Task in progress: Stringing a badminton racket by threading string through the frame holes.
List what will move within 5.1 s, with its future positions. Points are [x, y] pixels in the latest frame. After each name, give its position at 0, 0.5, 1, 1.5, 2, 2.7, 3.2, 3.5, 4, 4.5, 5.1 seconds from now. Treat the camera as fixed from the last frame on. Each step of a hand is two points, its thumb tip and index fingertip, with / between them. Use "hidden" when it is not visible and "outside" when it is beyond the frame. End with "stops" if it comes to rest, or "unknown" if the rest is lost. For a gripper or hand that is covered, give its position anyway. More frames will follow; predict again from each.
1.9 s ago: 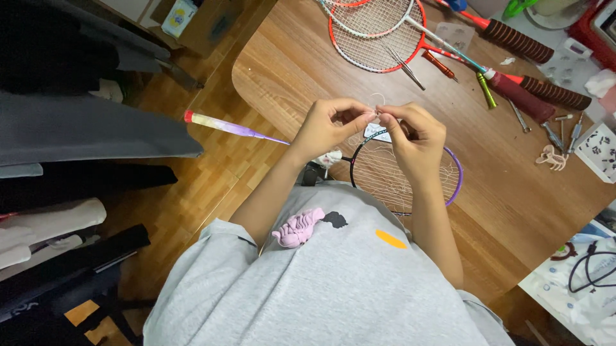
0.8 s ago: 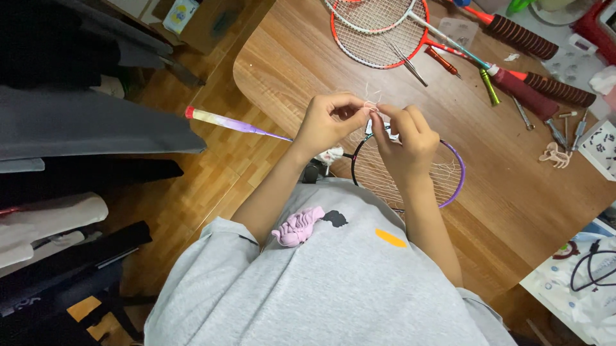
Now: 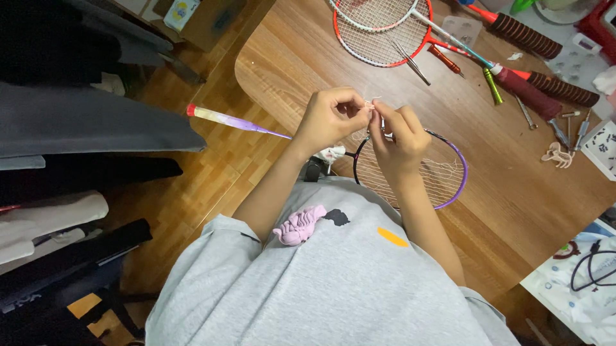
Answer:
thin white racket string: [371, 105] [357, 101] [321, 100] [295, 61] [300, 54] [329, 75] [310, 68] [341, 100] [344, 122] [358, 144] [388, 143]
left hand: [370, 112]/[366, 114] [362, 109]/[358, 103] [309, 99]/[324, 44] [211, 21]/[233, 17] outside [306, 61]/[313, 64] [256, 43]/[262, 50] [268, 62]/[277, 65] [330, 128]/[329, 119] [346, 147]/[346, 139] [384, 152]/[386, 145]
right hand: [374, 112]/[376, 102] [372, 109]/[371, 108] [359, 122]/[352, 130] [358, 124]/[353, 127] [377, 104]/[367, 117] [333, 102]/[324, 102] [379, 94]/[352, 101] [368, 97]/[348, 113] [358, 115]/[349, 132] [385, 123]/[390, 141] [387, 156]/[393, 138]

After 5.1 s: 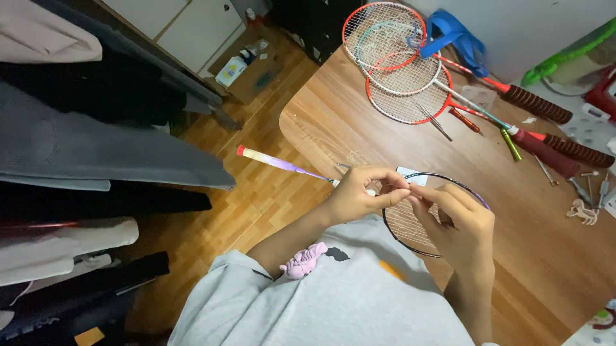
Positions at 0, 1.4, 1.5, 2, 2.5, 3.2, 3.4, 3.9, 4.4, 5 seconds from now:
thin white racket string: [410, 188] [423, 188] [423, 189] [420, 188] [422, 186] [419, 193] [417, 195] [416, 195] [415, 196] [429, 191]
left hand: [405, 196]/[407, 190] [411, 188]/[420, 182] [411, 189]/[421, 185] [410, 192]/[417, 185] [413, 193]/[418, 185] [413, 200]/[417, 196] [411, 200]/[416, 196] [410, 201]/[414, 198] [409, 201]/[415, 197] [421, 197]/[430, 186]
right hand: [409, 200]/[415, 184] [430, 188]/[437, 182] [430, 189]/[437, 183] [426, 189]/[435, 185] [428, 186]/[436, 183] [422, 191]/[432, 189] [421, 193]/[432, 191] [420, 194]/[430, 192] [422, 194]/[428, 190] [429, 183]/[437, 180]

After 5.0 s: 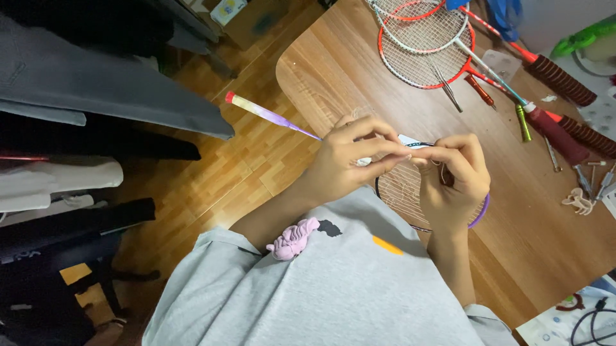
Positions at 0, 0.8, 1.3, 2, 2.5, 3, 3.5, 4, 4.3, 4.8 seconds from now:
thin white racket string: [411, 158] [401, 156] [400, 160] [397, 159] [394, 165] [381, 143] [352, 124] [454, 181] [464, 190] [448, 217]
left hand: [400, 162]/[410, 150] [397, 163]/[391, 157] [397, 165]/[391, 158] [393, 161]/[394, 163] [393, 173]/[383, 175] [382, 138]/[381, 137] [312, 65]/[313, 68] [447, 189]/[458, 177] [457, 187]/[467, 183] [451, 227]/[455, 237]
right hand: [413, 151]/[422, 148] [406, 158]/[408, 156] [409, 150]/[415, 157] [395, 162]/[402, 162] [381, 169]/[398, 169] [372, 166]/[382, 151] [419, 160]/[410, 168] [444, 186]/[456, 173] [465, 193]/[474, 188] [473, 200]/[463, 198]

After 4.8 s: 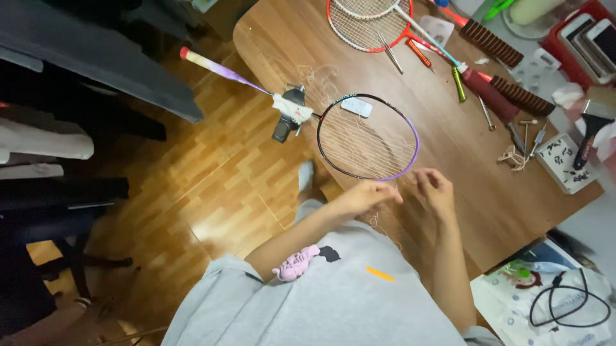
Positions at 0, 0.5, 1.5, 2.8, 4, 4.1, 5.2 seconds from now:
thin white racket string: [397, 187] [400, 205] [439, 184] [421, 225] [394, 175] [399, 171] [444, 214]
left hand: [393, 193]/[397, 203] [401, 238]/[400, 251] [417, 186]/[427, 192] [428, 212]/[436, 220] [395, 161]/[405, 166] [399, 156]/[409, 159] [439, 230]/[438, 228]
right hand: [424, 172]/[416, 171] [416, 153]/[417, 143] [479, 195]/[474, 181] [439, 230]/[432, 219] [606, 309]/outside outside [474, 219]/[477, 214]

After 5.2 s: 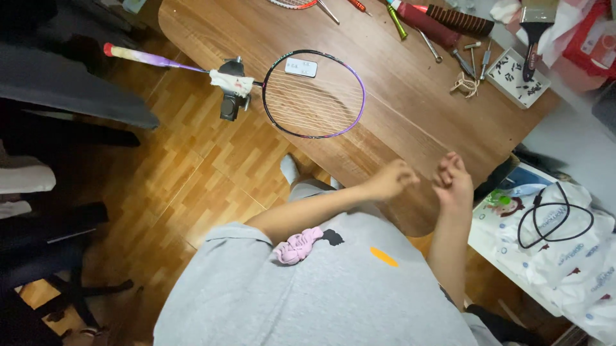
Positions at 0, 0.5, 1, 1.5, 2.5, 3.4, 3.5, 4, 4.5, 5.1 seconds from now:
thin white racket string: [419, 163] [355, 164] [391, 172] [386, 200] [326, 188] [379, 148] [379, 149] [374, 146] stops
left hand: [417, 180]/[416, 178] [350, 150]/[359, 151] [377, 136]/[382, 132] [365, 120]/[362, 123] [286, 110]/[290, 118] [359, 200]/[361, 199] [355, 202]/[358, 202] stops
right hand: [449, 161]/[451, 155] [455, 133]/[457, 132] [412, 145]/[410, 144] [479, 175]/[473, 173] [519, 249]/[515, 248] [404, 72]/[403, 72] [404, 75]/[404, 75] [391, 81]/[390, 81] stops

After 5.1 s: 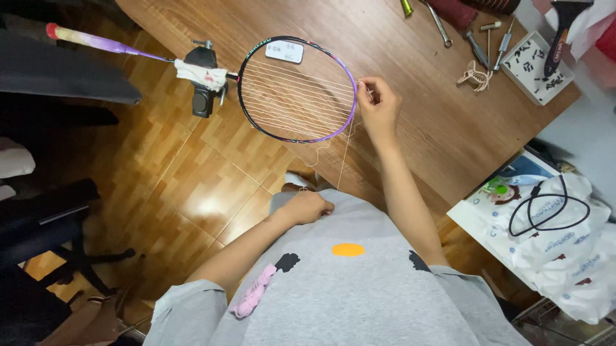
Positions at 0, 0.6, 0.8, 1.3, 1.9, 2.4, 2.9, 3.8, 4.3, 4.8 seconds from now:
thin white racket string: [345, 156] [346, 154] [344, 150] [334, 154] [331, 112] [339, 108] [344, 110] [346, 114] [349, 114] [352, 112]
left hand: [324, 214]/[325, 213] [322, 211]/[324, 211] [323, 211]/[323, 210] [308, 208]/[308, 208] [273, 179]/[272, 169] [248, 67]/[252, 65] [251, 63]/[262, 58] [254, 62]/[266, 57] [262, 63]/[269, 56] [265, 64]/[272, 57]
right hand: [361, 84]/[360, 83] [364, 84]/[362, 82] [363, 84]/[356, 69] [350, 83]/[343, 81] [273, 67]/[275, 65] [274, 68]/[276, 66] stops

